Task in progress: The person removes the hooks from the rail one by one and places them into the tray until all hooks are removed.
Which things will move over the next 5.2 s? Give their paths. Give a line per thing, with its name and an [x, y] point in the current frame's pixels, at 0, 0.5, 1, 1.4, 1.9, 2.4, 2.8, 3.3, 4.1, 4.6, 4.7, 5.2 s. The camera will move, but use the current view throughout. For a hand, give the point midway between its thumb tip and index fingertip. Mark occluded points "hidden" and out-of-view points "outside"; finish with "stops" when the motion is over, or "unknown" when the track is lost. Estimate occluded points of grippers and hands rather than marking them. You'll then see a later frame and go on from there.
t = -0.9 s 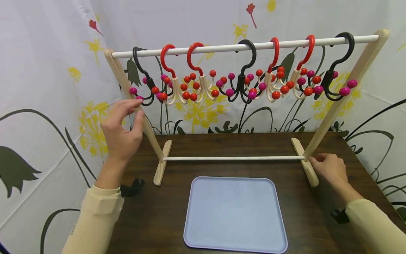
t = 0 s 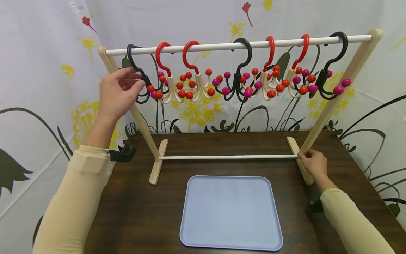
black hook with pink balls: [146, 80] [146, 80] [143, 77] [135, 74] [118, 81] [119, 119] [147, 157] [184, 179] [240, 190] [251, 188] [254, 187] [258, 186]
left hand: [136, 76] [141, 78] [137, 74] [129, 69] [113, 77] [112, 116] [139, 154] [177, 174] [234, 186] [246, 183] [247, 183] [250, 182]

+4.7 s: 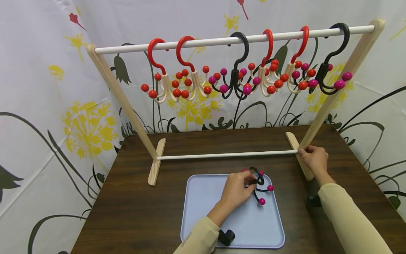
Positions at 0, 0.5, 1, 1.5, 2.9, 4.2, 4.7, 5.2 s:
red and cream hook with red balls: [165, 79] [165, 79] [165, 79] [165, 79] [166, 78] [148, 72] [134, 82] [144, 118]
left hand: [247, 181] [251, 181] [249, 179] [227, 159] [159, 76] [141, 69] [129, 80] [139, 118]

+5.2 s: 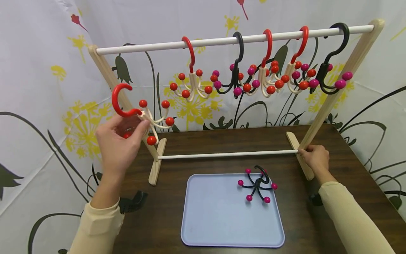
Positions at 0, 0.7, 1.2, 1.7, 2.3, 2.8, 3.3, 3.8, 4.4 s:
red and cream hook with red balls: [145, 118] [215, 189] [247, 216] [260, 214] [262, 208] stops
left hand: [140, 117] [211, 188] [243, 212] [255, 210] [256, 203] [255, 202] [254, 202] [238, 193] [176, 114]

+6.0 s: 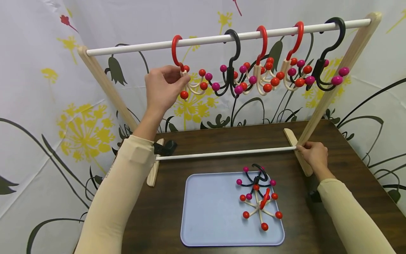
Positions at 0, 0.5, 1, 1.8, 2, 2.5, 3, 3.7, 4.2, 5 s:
red and cream hook with red balls: [184, 75] [178, 71] [171, 79] [208, 159] [215, 169] [226, 179] [231, 183] [235, 183] stops
left hand: [179, 73] [175, 70] [167, 79] [203, 159] [210, 168] [220, 178] [226, 181] [230, 182] [232, 181] [222, 175]

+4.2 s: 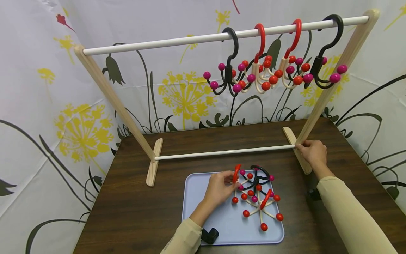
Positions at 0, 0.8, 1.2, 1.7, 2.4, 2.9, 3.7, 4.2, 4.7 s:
black hook with pink balls: [228, 70] [228, 70] [228, 70] [228, 70] [228, 70] [229, 69] [223, 65] [207, 70] [195, 70]
left hand: [231, 180] [222, 174] [204, 153] [196, 100] [220, 67] [224, 72] [217, 67] [202, 71] [189, 73]

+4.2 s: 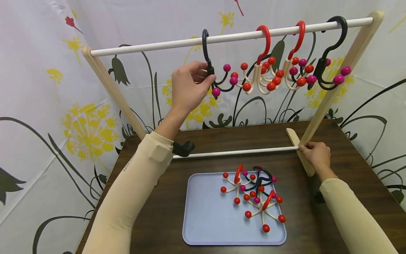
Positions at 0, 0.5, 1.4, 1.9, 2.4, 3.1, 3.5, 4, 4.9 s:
black hook with pink balls: [211, 71] [198, 71] [195, 105] [203, 162] [209, 197] [218, 215] [224, 219] [234, 215] [245, 212]
left hand: [206, 72] [193, 74] [190, 109] [198, 162] [205, 195] [213, 212] [219, 216] [228, 214] [236, 210]

